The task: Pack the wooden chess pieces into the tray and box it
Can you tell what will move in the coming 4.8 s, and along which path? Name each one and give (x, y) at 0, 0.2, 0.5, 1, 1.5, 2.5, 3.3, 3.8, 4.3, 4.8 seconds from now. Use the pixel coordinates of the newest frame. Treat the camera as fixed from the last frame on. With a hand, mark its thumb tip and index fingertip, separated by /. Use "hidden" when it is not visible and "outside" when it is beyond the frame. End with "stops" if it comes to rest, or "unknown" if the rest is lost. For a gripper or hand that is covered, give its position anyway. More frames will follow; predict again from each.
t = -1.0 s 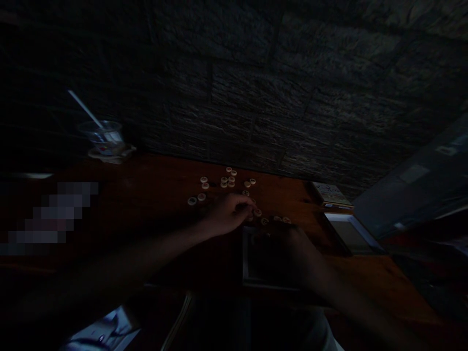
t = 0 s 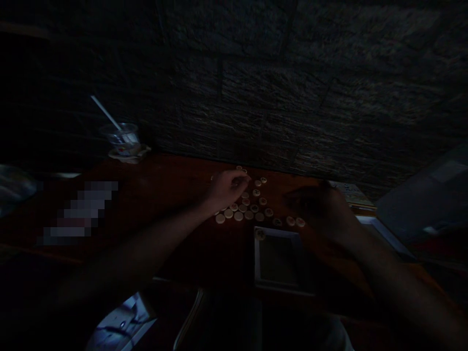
round wooden chess piece with red character: (263, 201) (263, 201) (263, 201) (263, 201) (263, 201) (262, 192) stops
round wooden chess piece: (258, 183) (258, 183) (258, 183) (264, 191) (269, 199) hidden hidden hidden hidden hidden
left hand: (247, 181)/(251, 184) (230, 173)/(235, 171) (236, 176)/(239, 176) (245, 196)/(250, 200) (246, 193)/(248, 199) (264, 195)/(263, 193) (265, 199)/(265, 193) (265, 193)/(264, 188) (266, 195)/(262, 188) (264, 199)/(265, 193)
right hand: (287, 202)/(279, 202) (279, 179)/(273, 180) (267, 184)/(262, 186) unknown

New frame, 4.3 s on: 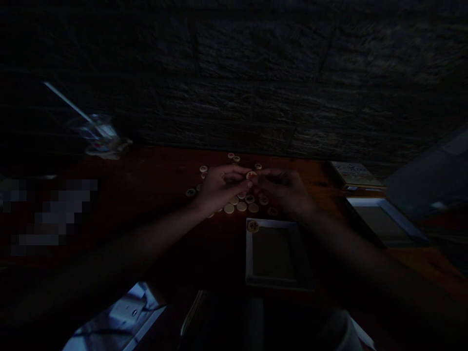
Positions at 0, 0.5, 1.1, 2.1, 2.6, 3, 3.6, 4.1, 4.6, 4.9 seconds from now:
left hand: (257, 183)/(254, 174) (256, 187)/(257, 180) (258, 191)/(256, 177) (250, 171)/(250, 168) (254, 173)/(255, 177) (256, 175)/(257, 182) stops
right hand: (250, 178)/(249, 180) (248, 180)/(252, 185) (249, 180)/(252, 181) (252, 177)/(248, 173) (252, 187)/(247, 172) stops

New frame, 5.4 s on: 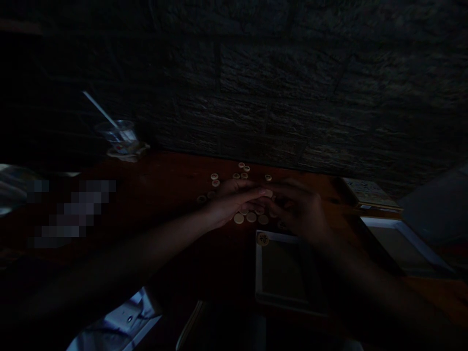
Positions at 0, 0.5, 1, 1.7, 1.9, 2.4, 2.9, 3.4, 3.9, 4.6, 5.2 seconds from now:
round wooden chess piece with red character: (268, 193) (265, 191) (264, 191) (264, 190) (264, 190) (264, 192) (265, 190) (263, 188) (261, 195) (273, 215) hidden
left hand: (269, 190)/(268, 191) (269, 199)/(268, 186) (266, 196)/(269, 187) (266, 196)/(271, 183) (267, 199)/(272, 187) (268, 196)/(270, 186) (266, 185)/(265, 189) (265, 187)/(266, 182) (267, 193)/(260, 174) (259, 191)/(264, 189) (264, 203)/(271, 202)
right hand: (263, 200)/(259, 188) (262, 191)/(261, 188) (262, 193)/(262, 193) (263, 193)/(261, 189) (261, 195)/(262, 194) (264, 192)/(262, 194) (267, 196)/(261, 188) (265, 197)/(261, 183) (262, 203)/(260, 194) (276, 227)/(268, 220) (271, 243)/(263, 241)

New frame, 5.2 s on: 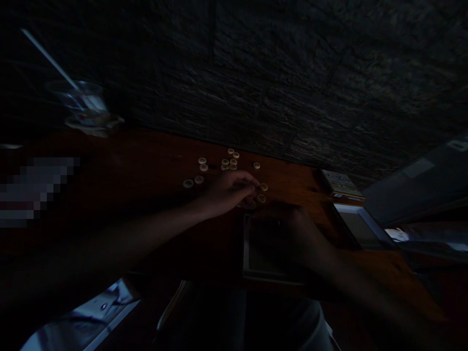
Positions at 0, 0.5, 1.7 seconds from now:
left hand: (255, 188)/(261, 188) (254, 188)/(260, 186) (236, 171)/(238, 171)
right hand: (258, 226)/(251, 225) (257, 227)/(250, 225) (274, 180)/(268, 178)

